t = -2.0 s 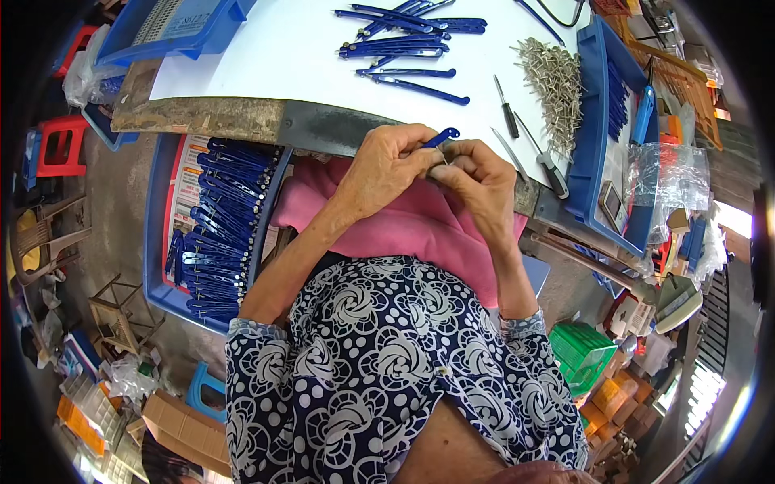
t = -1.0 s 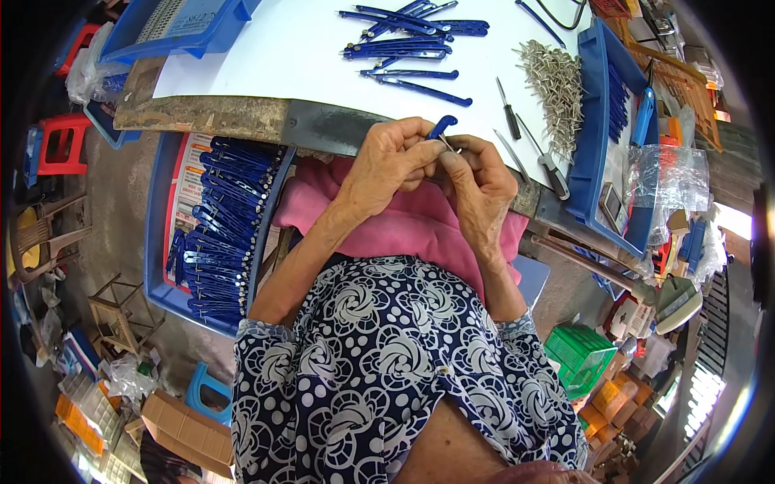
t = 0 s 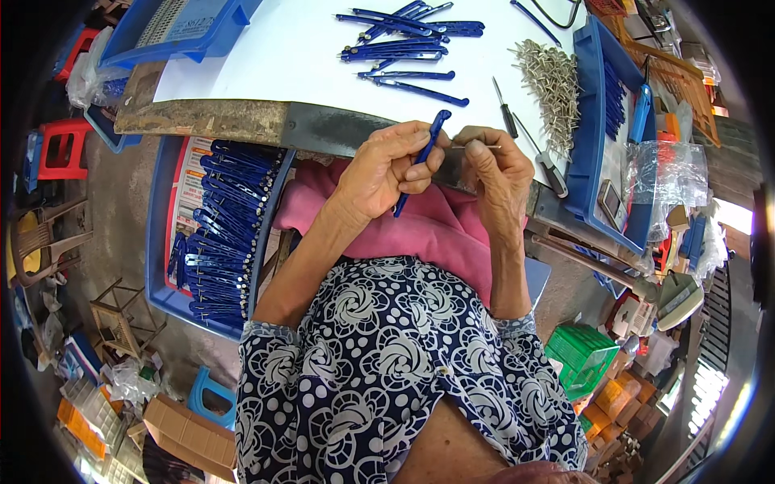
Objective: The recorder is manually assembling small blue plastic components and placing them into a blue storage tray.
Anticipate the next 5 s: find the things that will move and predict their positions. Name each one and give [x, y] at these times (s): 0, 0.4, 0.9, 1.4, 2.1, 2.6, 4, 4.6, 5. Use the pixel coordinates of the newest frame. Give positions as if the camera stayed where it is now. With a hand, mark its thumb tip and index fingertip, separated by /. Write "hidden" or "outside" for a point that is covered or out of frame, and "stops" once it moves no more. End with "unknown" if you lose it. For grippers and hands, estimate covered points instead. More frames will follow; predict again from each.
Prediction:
blue plastic compass leg: [420, 160] [422, 159] [424, 162] [425, 164] [433, 153] stops
metal threaded pin with thumbwheel: [475, 146] [462, 157] [456, 161] [457, 162] [455, 164] [452, 161] [448, 158] stops
left hand: [424, 134]/[442, 140] [425, 131]/[445, 137] [432, 138]/[449, 143] [437, 141]/[452, 146] [448, 161]/[454, 146] [444, 155]/[449, 138] stops
right hand: [473, 143]/[464, 140] [459, 164]/[448, 154] [459, 168]/[446, 165] [461, 167]/[449, 165] [458, 170]/[448, 165] [447, 167]/[454, 158] [446, 166]/[445, 165] [438, 165]/[436, 161] [439, 167]/[437, 165]

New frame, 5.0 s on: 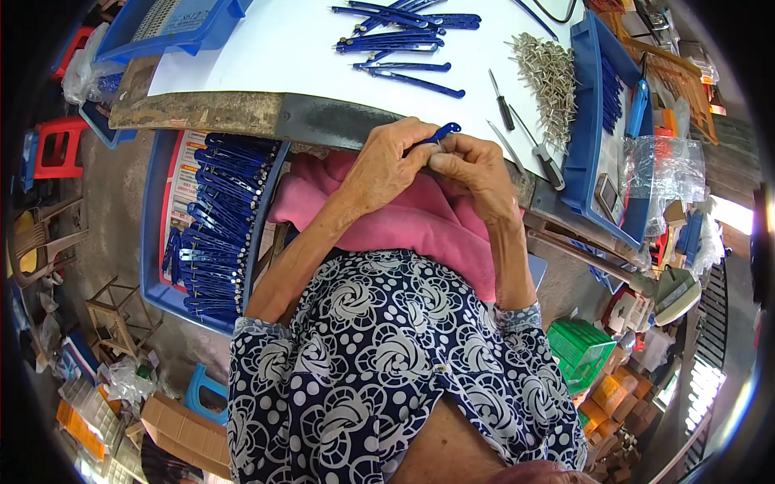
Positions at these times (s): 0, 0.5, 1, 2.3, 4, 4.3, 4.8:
blue plastic compass leg: [426, 143] [426, 142] [424, 135] [426, 141] [488, 113] [464, 115] [492, 110]
metal threaded pin with thumbwheel: [441, 149] [442, 148] [440, 147] [447, 160] hidden [467, 160] hidden
left hand: [436, 147]/[440, 137] [433, 150]/[440, 138] [430, 144]/[436, 132] [431, 149]/[439, 132] [488, 90]/[490, 60] [494, 71]/[490, 41] [490, 91]/[479, 53]
right hand: [434, 158]/[432, 156] [446, 152]/[439, 154] [444, 152]/[439, 148] [461, 150]/[441, 163] [500, 137]/[500, 129] [487, 153]/[479, 140] [522, 127]/[516, 113]

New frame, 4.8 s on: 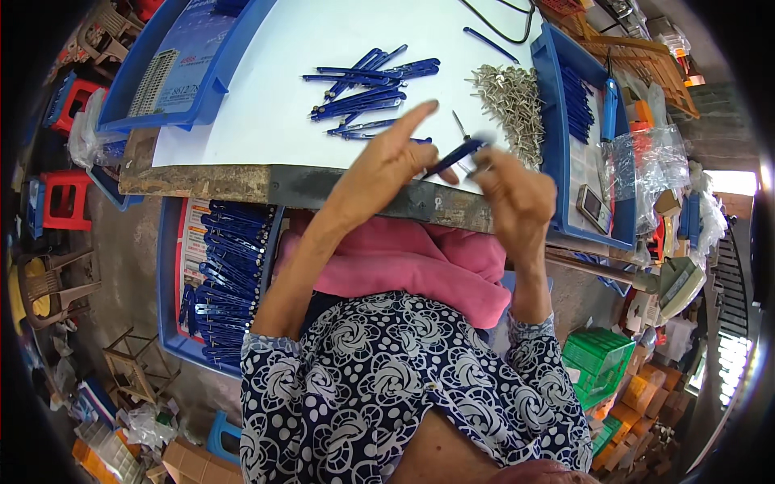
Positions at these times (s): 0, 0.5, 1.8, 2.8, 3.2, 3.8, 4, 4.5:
blue plastic compass leg: [452, 159] [471, 163] [421, 175] [382, 199] [385, 196] [382, 202] [390, 202] [413, 220]
metal threaded pin with thumbwheel: hidden hidden hidden [396, 179] [400, 178] [398, 179] [407, 183] [425, 190]
blue plastic compass leg: hidden hidden hidden hidden hidden hidden [602, 137] [490, 185]
left hand: [443, 145]/[436, 106] [459, 146]/[459, 104] [428, 188]/[425, 185] [387, 177]/[394, 188] [390, 177]/[394, 186] [384, 175]/[393, 178] [399, 185]/[412, 174] [428, 192]/[437, 185]
right hand: [482, 169]/[474, 157] [469, 172]/[464, 160] [434, 195]/[431, 173] [572, 136]/[570, 126] [567, 137]/[569, 128] [585, 145]/[588, 130] [598, 139]/[604, 130] [496, 169]/[479, 168]

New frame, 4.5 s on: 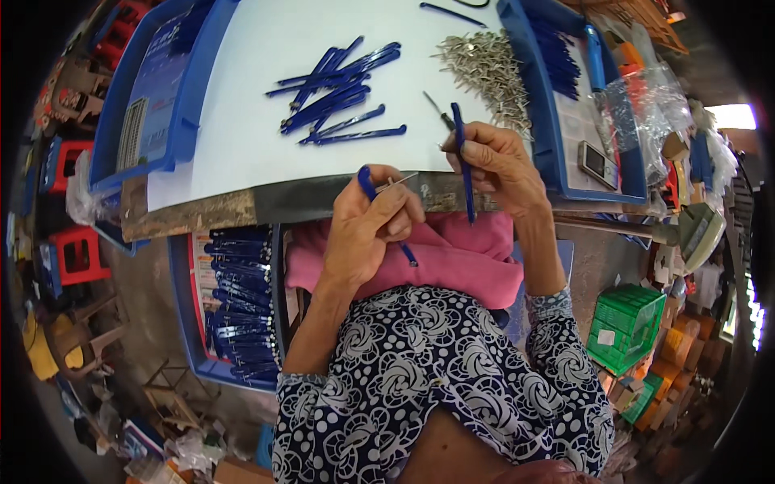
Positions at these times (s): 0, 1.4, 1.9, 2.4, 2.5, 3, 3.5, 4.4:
blue plastic compass leg: [387, 218] [380, 207] [378, 219] [378, 222] [376, 218] [382, 207] [393, 198] [390, 206]
metal threaded pin with thumbwheel: [392, 184] [386, 175] [387, 184] [391, 189] [389, 193] [398, 194] [404, 192] [402, 201]
blue plastic compass leg: [464, 162] [418, 191] [418, 195] [425, 203] [424, 205] [424, 203] [423, 207] [416, 214]
left hand: [395, 186]/[406, 175] [387, 177]/[402, 167] [382, 186]/[398, 177] [399, 192]/[406, 189] [403, 193]/[405, 193] [413, 193]/[413, 194] [413, 193]/[411, 188] [410, 200]/[410, 206]
right hand: [465, 144]/[450, 147] [419, 175]/[398, 163] [413, 189]/[405, 169] [416, 194]/[409, 175] [417, 196]/[410, 177] [421, 187]/[411, 172] [427, 185]/[411, 175] [417, 200]/[410, 189]

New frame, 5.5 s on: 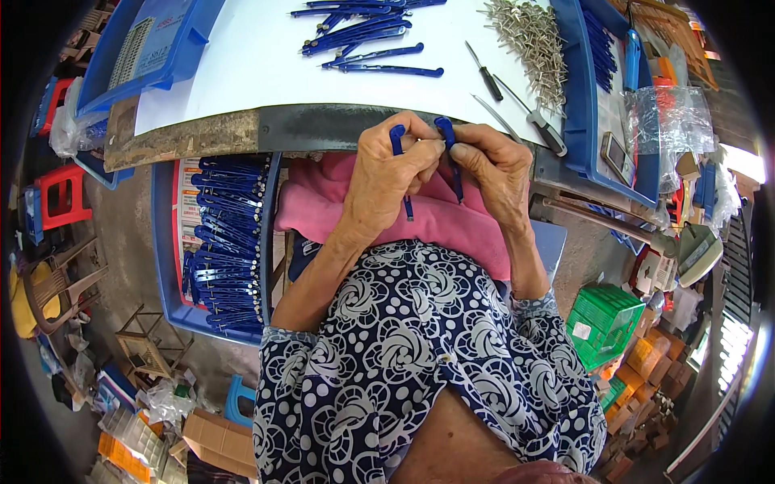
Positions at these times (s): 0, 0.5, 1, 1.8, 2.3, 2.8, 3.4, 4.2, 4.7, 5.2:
blue plastic compass leg: [403, 172] [406, 145] [418, 142] [427, 142] [412, 146] [401, 172] [407, 178] [407, 161] [415, 170] [440, 152]
metal threaded pin with thumbwheel: [425, 142] [428, 141] [432, 137] [438, 138] [429, 141] [423, 138] [423, 140] [428, 138] [437, 141] [452, 154]
blue plastic compass leg: [453, 159] [460, 162] [453, 151] [450, 160] [450, 162] [450, 161] [453, 142] [477, 164] [481, 175] [506, 179]
left hand: [438, 144]/[436, 145] [446, 142]/[442, 148] [448, 137]/[444, 140] [451, 139]/[445, 138] [443, 142]/[441, 144] [439, 145]/[437, 146] [441, 149]/[434, 147] [447, 144]/[444, 143] [456, 149]/[450, 151] [460, 158]/[453, 160]
right hand: [453, 149]/[447, 134] [460, 143]/[452, 134] [458, 133]/[447, 128] [462, 136]/[447, 127] [457, 141]/[444, 134] [451, 147]/[446, 141] [461, 147]/[457, 133] [487, 153]/[459, 124] [484, 171]/[463, 122] [490, 176]/[470, 138]

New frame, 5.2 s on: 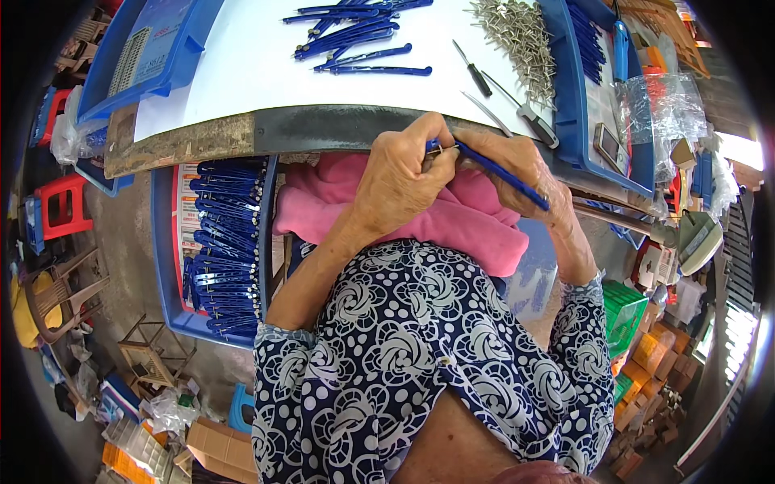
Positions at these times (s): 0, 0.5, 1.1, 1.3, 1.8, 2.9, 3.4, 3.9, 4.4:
blue plastic compass leg: [430, 148] [448, 155] [428, 132] [423, 130] [421, 130] [404, 124] [431, 149] [410, 160] [409, 146]
metal threaded pin with thumbwheel: [442, 149] [441, 139] [441, 128] [436, 125] [437, 127] [427, 113] [443, 146] [407, 125] [404, 114]
blue plastic compass leg: [498, 172] [498, 118] [446, 96] [439, 91] [457, 91] [449, 84] [468, 161] [427, 160] [420, 145]
left hand: [450, 152]/[444, 155] [459, 160]/[453, 155] [441, 135]/[436, 129] [439, 130]/[433, 127] [456, 135]/[452, 132] [451, 122]/[448, 114] [448, 154]/[440, 142] [436, 133]/[439, 126] [427, 109]/[435, 115]
right hand: [482, 170]/[459, 133] [477, 153]/[463, 158] [459, 119]/[451, 128] [453, 117]/[445, 124] [466, 125]/[455, 127] [470, 129]/[456, 117] [484, 157]/[468, 151] [500, 101]/[495, 95] [491, 112]/[494, 107]

